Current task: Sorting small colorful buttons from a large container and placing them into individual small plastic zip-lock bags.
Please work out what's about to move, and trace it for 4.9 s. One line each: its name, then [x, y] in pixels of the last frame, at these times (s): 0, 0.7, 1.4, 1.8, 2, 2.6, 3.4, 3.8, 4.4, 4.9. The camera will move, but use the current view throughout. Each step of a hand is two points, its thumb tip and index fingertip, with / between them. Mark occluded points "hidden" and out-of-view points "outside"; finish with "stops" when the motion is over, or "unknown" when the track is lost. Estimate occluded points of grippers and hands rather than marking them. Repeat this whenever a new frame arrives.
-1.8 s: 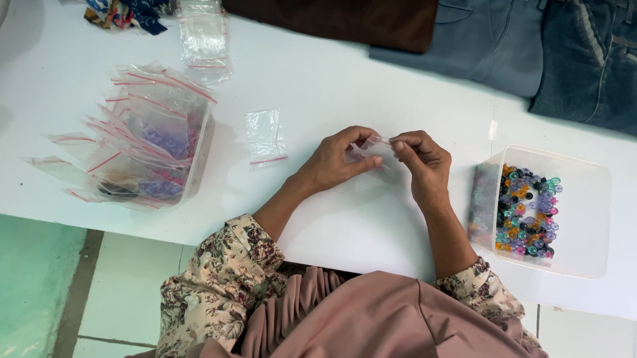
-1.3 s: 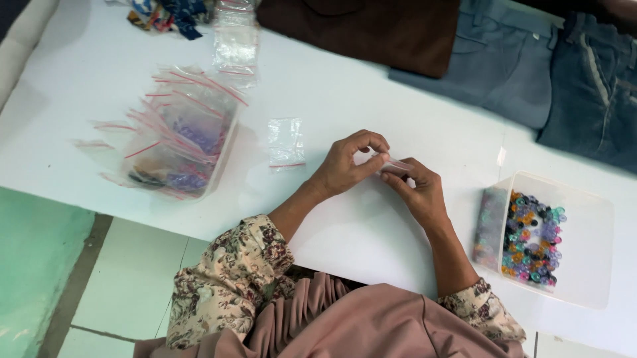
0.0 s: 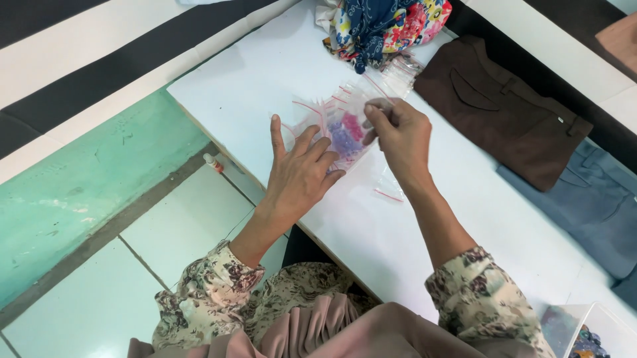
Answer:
zip-lock bag of pink buttons: [360, 117] [345, 125] stops
left hand: [347, 170]/[335, 157] [405, 188]/[402, 178] [578, 350]/outside [550, 325]/[561, 325] [555, 336]/[573, 336] [576, 350]/[578, 351] [469, 239]/[475, 234] [477, 243]/[486, 234] [578, 323]/[577, 331] [569, 318]/[567, 327]
right hand: [365, 109]/[365, 110] [487, 188]/[487, 174] outside outside outside outside [498, 259]/[500, 251] [503, 262]/[505, 253] outside outside

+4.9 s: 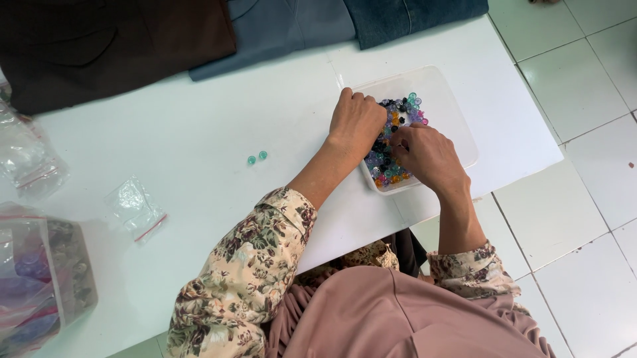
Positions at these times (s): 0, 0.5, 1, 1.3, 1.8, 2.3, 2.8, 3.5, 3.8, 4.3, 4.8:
teal button: hidden [383, 136] [273, 177] [264, 177] stops
left hand: [360, 119]/[365, 128] [343, 120]/[344, 124] [249, 185]/[245, 185] [252, 185]/[250, 182] [324, 140]/[326, 140] [363, 119]/[367, 127] [366, 115]/[369, 122] [261, 210]/[257, 204] [266, 214]/[262, 206] [297, 188]/[292, 179] [387, 157]/[386, 165]
right hand: [397, 153]/[394, 146] [384, 140]/[387, 133] [274, 183]/[274, 175] [272, 184]/[271, 174] [362, 133]/[358, 127] [391, 137]/[389, 128] [388, 136]/[388, 126] [290, 199]/[284, 188] [282, 205]/[278, 197] [317, 192]/[311, 181] [407, 170]/[399, 161]

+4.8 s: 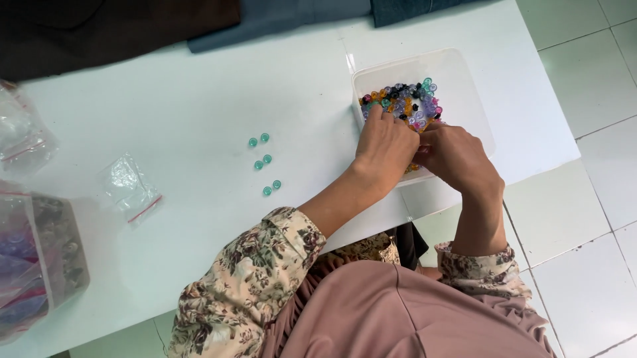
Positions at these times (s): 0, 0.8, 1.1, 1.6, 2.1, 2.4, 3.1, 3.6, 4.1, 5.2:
small clear zip-lock bag: [131, 188] [131, 188] [131, 188] [131, 188] [131, 188] [131, 188] [131, 188] [131, 188] [131, 188] [158, 188]
teal button: hidden [373, 143] [281, 205] [282, 212] [278, 217] stops
teal button: hidden [403, 136] [328, 193] [289, 210] stops
teal button: hidden hidden hidden hidden hidden hidden hidden [274, 120] [251, 127] hidden
teal button: hidden hidden hidden hidden hidden hidden hidden [336, 146] [248, 133] [219, 156]
left hand: [397, 146]/[395, 154] [365, 145]/[368, 135] [278, 214]/[271, 205] [275, 224]/[265, 214] [371, 181]/[366, 177] [399, 152]/[403, 164] [403, 143]/[400, 146] [271, 127]/[271, 120] [247, 132]/[245, 128] [158, 197]/[144, 180]
right hand: [417, 161]/[409, 150] [403, 142]/[405, 130] [325, 201]/[322, 188] [290, 212]/[290, 202] [403, 169]/[401, 158] [432, 161]/[428, 158] [418, 161]/[422, 155] [350, 147]/[347, 137] [267, 130]/[267, 121] [160, 191]/[155, 193]

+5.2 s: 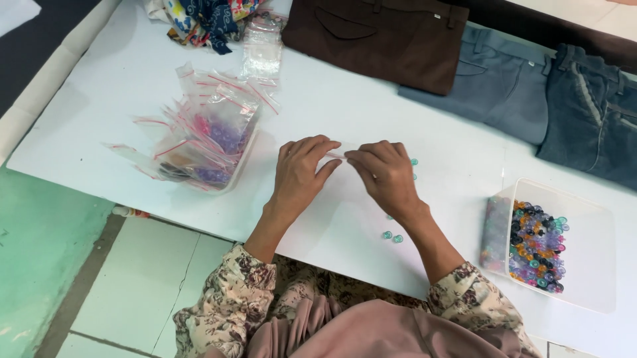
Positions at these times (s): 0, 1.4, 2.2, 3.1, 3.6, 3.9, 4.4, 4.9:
small clear zip-lock bag: [336, 156] [412, 166] [399, 144] [404, 159] [395, 142] [395, 144] [400, 156] [404, 164]
teal button: [404, 172] [404, 172] [404, 172] [404, 172] [404, 172] [404, 172] [426, 160] [417, 166]
teal button: [414, 176] [414, 176] [414, 176] [414, 176] [414, 176] [412, 177] [430, 164] hidden
teal button: [414, 162] hidden [419, 162] [431, 160] hidden hidden hidden hidden
left hand: [337, 161]/[338, 145] [419, 185]/[425, 146] [415, 157]/[412, 130] [420, 175]/[419, 146] [408, 157]/[407, 128] [408, 158]/[407, 129] [413, 171]/[413, 140] [416, 181]/[418, 151]
right hand: [353, 158]/[349, 157] [420, 173]/[421, 175] [415, 164]/[420, 159] [427, 161]/[431, 149] [424, 166]/[427, 158] [407, 181]/[410, 168] [426, 166]/[428, 155] [423, 167]/[425, 154]

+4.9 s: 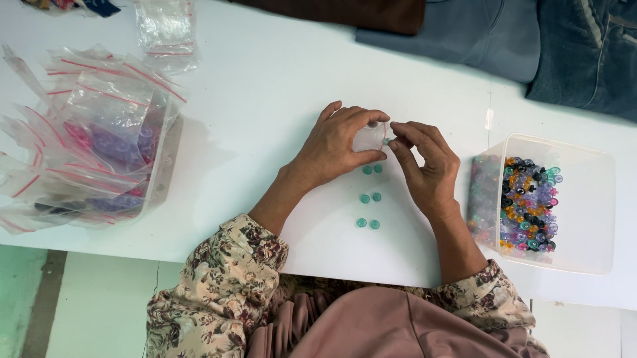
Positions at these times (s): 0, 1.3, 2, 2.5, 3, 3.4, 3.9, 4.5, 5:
small clear zip-lock bag: [370, 137] [372, 138] [354, 117] [344, 107] [373, 142] [373, 145] [349, 115] [363, 128] [381, 151]
teal button: [367, 170] [401, 138] hidden hidden hidden hidden hidden hidden hidden
teal button: [377, 168] [405, 140] hidden hidden hidden hidden hidden hidden hidden
teal button: [364, 199] [364, 199] [364, 199] [368, 196] [407, 144] hidden hidden hidden hidden
teal button: [376, 197] [376, 197] [376, 197] [378, 193] [413, 147] [403, 146] hidden hidden hidden
teal button: [361, 223] [361, 223] [361, 223] [361, 223] [361, 223] [361, 223] [361, 223] [385, 185] [382, 152]
teal button: [374, 224] [374, 224] [374, 224] [374, 224] [374, 224] [374, 224] [381, 207] [390, 186] [415, 159]
left hand: [387, 158]/[386, 119] [389, 160]/[388, 118] [372, 136]/[368, 95] [361, 125]/[354, 84] [389, 166]/[389, 122] [389, 168]/[389, 127] [365, 135]/[362, 94] [379, 149]/[378, 108] [397, 176]/[399, 136]
right hand: [393, 141]/[393, 125] [399, 144]/[403, 130] [381, 166]/[382, 155] [373, 205]/[366, 191] [402, 151]/[411, 137] [398, 151]/[400, 137] [372, 227]/[361, 201] [389, 191]/[384, 177] [407, 160]/[410, 146]

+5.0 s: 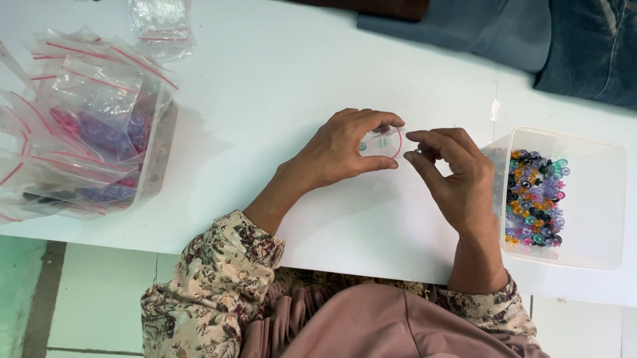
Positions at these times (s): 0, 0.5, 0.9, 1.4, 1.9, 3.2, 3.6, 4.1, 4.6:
small clear zip-lock bag: [381, 142] [379, 128] [383, 122] [412, 122] [409, 142] [415, 124] [411, 122] [409, 119] [408, 118]
left hand: [398, 169]/[400, 126] [400, 151]/[381, 109] [398, 141]/[375, 100] [389, 156]/[376, 151] [391, 149]/[387, 142] [397, 144]/[391, 139] [388, 134]/[385, 137] [392, 137]/[384, 140] [395, 137]/[390, 141]
right hand: [408, 152]/[412, 137] [412, 144]/[422, 121] [378, 149]/[383, 149] [399, 137]/[401, 133] [388, 148]/[396, 132] [402, 133]/[403, 139] [401, 134]/[404, 135] [399, 135]/[400, 138] [417, 127]/[409, 124]

